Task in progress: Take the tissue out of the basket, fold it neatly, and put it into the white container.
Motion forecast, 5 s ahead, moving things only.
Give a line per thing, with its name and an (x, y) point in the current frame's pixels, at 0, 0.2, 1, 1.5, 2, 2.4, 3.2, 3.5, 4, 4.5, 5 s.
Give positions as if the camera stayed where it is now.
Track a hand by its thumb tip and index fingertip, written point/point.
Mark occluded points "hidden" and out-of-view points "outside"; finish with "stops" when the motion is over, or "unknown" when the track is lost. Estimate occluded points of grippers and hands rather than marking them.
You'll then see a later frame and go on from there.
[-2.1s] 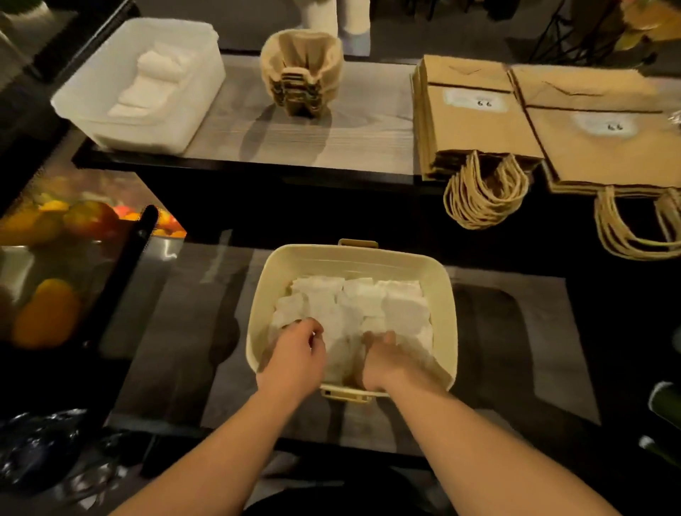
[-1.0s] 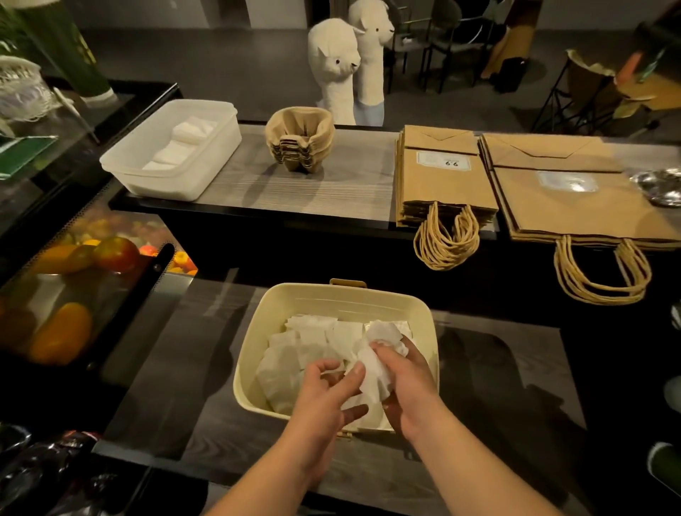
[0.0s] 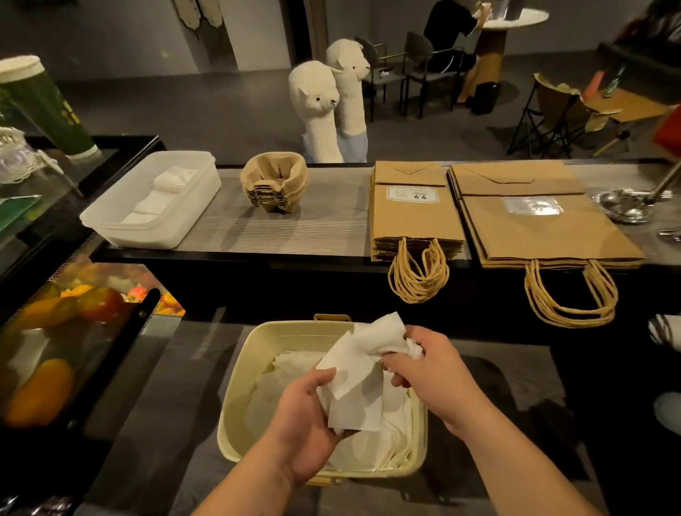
stack of white tissues: (362, 370) (359, 380) (341, 362) (341, 360) (360, 373) (365, 361) (351, 374) (344, 362) (339, 372) (312, 385) (281, 412)
left hand: (339, 375)/(357, 361) (340, 386)/(356, 374) (327, 353)/(361, 353) (330, 359)/(361, 353) (357, 384)/(358, 369) (338, 387)/(331, 383) (337, 379)/(347, 376) (337, 371)/(354, 364) (339, 371)/(358, 358) (305, 385)/(330, 351) (281, 380)/(325, 386)
right hand: (383, 353)/(377, 332) (372, 358)/(370, 348) (354, 370)/(366, 383) (353, 356)/(363, 352) (394, 307)/(399, 306) (397, 341)/(401, 340) (373, 354)/(373, 346) (334, 408)/(329, 377) (411, 351)/(385, 335) (399, 354)/(387, 336) (258, 464)/(282, 377)

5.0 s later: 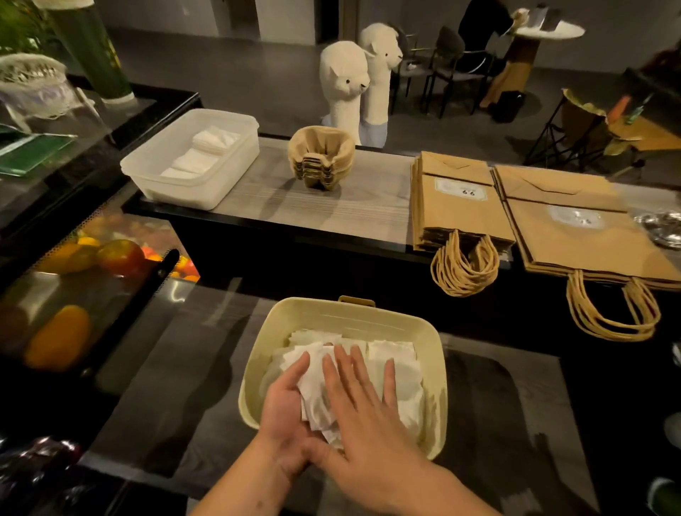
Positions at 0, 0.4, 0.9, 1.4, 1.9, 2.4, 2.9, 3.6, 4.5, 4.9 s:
stack of white tissues: (316, 385) (242, 398) (238, 391) (243, 377) (284, 333) (327, 334) (341, 332) (333, 331) (331, 309) (315, 321)
small handful of white tissues: hidden (323, 381) (298, 362) (325, 340) (364, 321) hidden hidden hidden hidden hidden
left hand: (316, 355)/(358, 366) (231, 355)/(272, 365) (224, 350)/(264, 366) (239, 338)/(273, 353) (310, 332)/(326, 321) (305, 305)/(352, 306) (335, 313)/(369, 316) (330, 312)/(349, 286) (333, 303)/(340, 286) (315, 303)/(331, 285)
right hand: (297, 432)/(322, 351) (346, 395)/(359, 373) (291, 360)/(302, 346) (339, 336)/(342, 350) (372, 319)/(367, 313) (356, 312)/(344, 328) (364, 317)/(351, 336) (355, 305)/(360, 335) (348, 293)/(345, 306) (353, 303)/(339, 302)

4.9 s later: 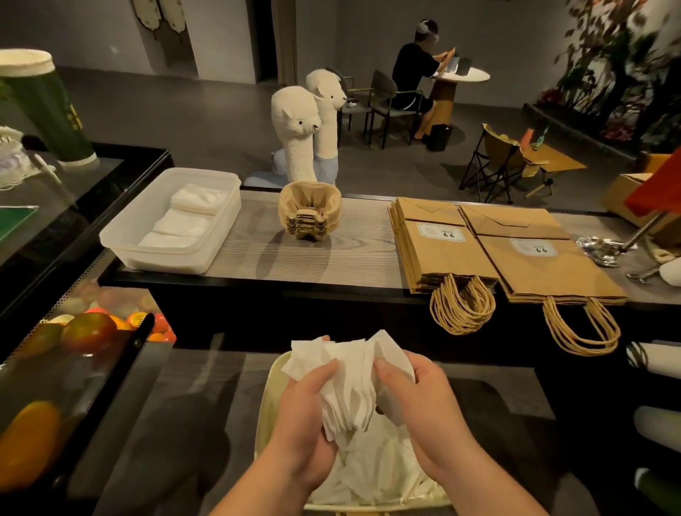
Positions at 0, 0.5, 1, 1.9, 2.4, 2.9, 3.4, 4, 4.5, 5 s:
stack of white tissues: (343, 383) (348, 386) (356, 378) (348, 384) (361, 386) (348, 383) (324, 364) (342, 370) (351, 377) (363, 395)
left hand: (339, 365)/(351, 344) (350, 373)/(378, 367) (356, 369)/(374, 362) (310, 342)/(373, 353) (350, 347)/(376, 337) (335, 356)/(369, 349) (311, 335)/(328, 312) (319, 330)/(361, 328) (323, 335)/(357, 322) (351, 355)/(386, 348)
right hand: (376, 360)/(363, 361) (357, 391)/(367, 362) (385, 360)/(390, 351) (387, 363)/(396, 356) (410, 367)/(400, 355) (410, 372)/(420, 355) (422, 362)/(421, 344) (374, 305)/(410, 297) (383, 345)/(399, 331) (362, 340)/(372, 325)

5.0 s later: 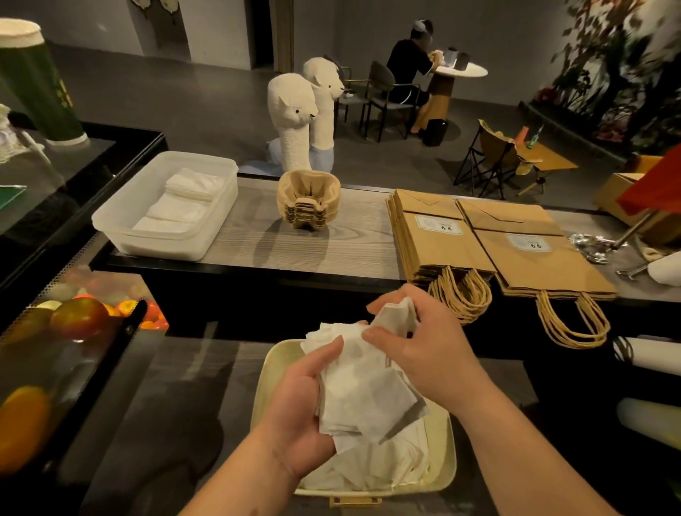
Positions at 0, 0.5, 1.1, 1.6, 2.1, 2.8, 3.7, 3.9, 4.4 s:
stack of white tissues: (362, 383) (350, 374) (337, 381) (320, 378) (272, 388) (256, 329) (319, 368) (316, 369) (326, 359)
left hand: (350, 344)/(385, 338) (347, 343)/(380, 341) (338, 358)/(367, 347) (316, 362)/(324, 323) (251, 355)/(280, 323) (283, 315)/(285, 287) (305, 341)/(347, 332) (306, 340)/(330, 315) (339, 337)/(357, 321)
right hand: (362, 329)/(372, 315) (385, 409)/(392, 398) (385, 315)/(405, 322) (326, 372)/(346, 346) (354, 349)/(361, 323) (386, 335)/(366, 292) (368, 317)/(361, 321) (392, 326)/(384, 311) (341, 327)/(330, 306)

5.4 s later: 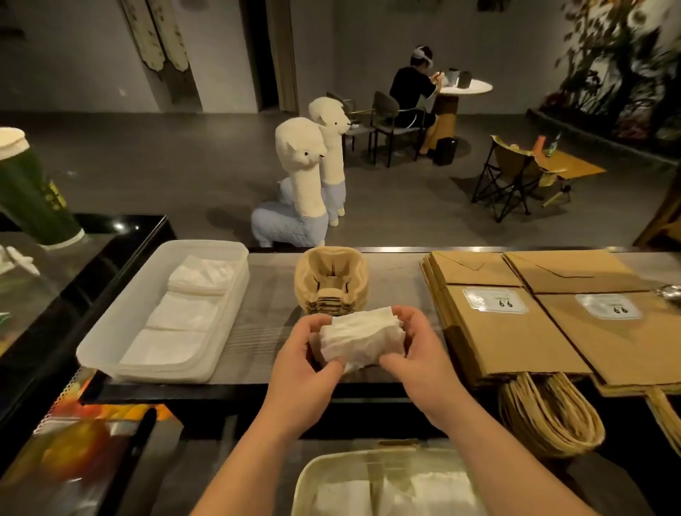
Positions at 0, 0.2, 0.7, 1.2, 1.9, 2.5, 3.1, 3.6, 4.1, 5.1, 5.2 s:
stack of white tissues: (362, 337) (361, 335) (361, 335) (364, 335) (361, 334) (383, 347) (353, 331) (353, 336) (350, 338) (270, 401) (238, 395)
left hand: (344, 360)/(344, 321) (349, 367)/(346, 310) (355, 354)/(349, 302) (351, 359)/(353, 311) (331, 314)/(336, 304) (372, 331)/(359, 304) (344, 347)/(330, 320) (340, 349)/(340, 313) (332, 351)/(334, 313) (256, 366)/(242, 314) (229, 362)/(210, 310)
right hand: (373, 356)/(378, 315) (373, 321)/(385, 308) (379, 307)/(378, 298) (376, 339)/(378, 305) (386, 296)/(377, 304) (391, 321)/(389, 280) (369, 345)/(376, 307) (365, 340)/(367, 305) (365, 344)/(364, 309) (304, 395)/(258, 377) (276, 388)/(214, 374)

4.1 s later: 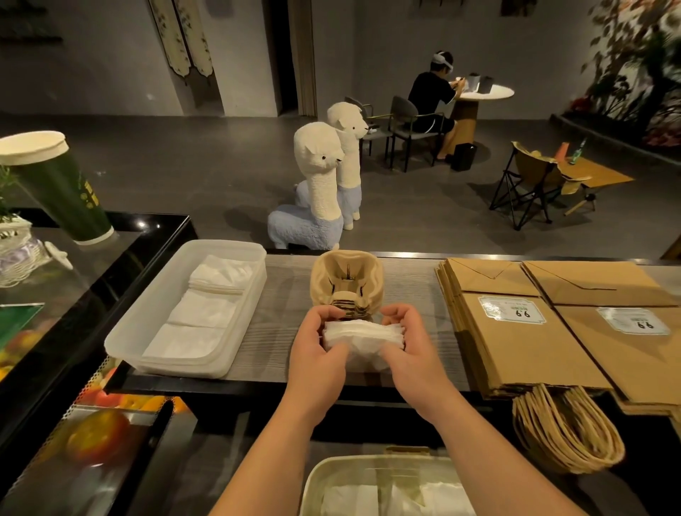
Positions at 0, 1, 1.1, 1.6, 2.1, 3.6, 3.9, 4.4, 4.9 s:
stack of white tissues: (363, 342) (282, 400) (252, 394) (168, 327) (175, 336) (187, 348) stops
left hand: (345, 354)/(348, 316) (272, 365)/(259, 314) (246, 360)/(230, 309) (126, 351)/(127, 336) (135, 354)/(120, 333) outside outside outside outside
right hand: (378, 349)/(378, 313) (317, 395)/(273, 375) (290, 388)/(232, 371) (208, 315)/(162, 312) (209, 332)/(163, 335) outside/(440, 515) outside outside outside

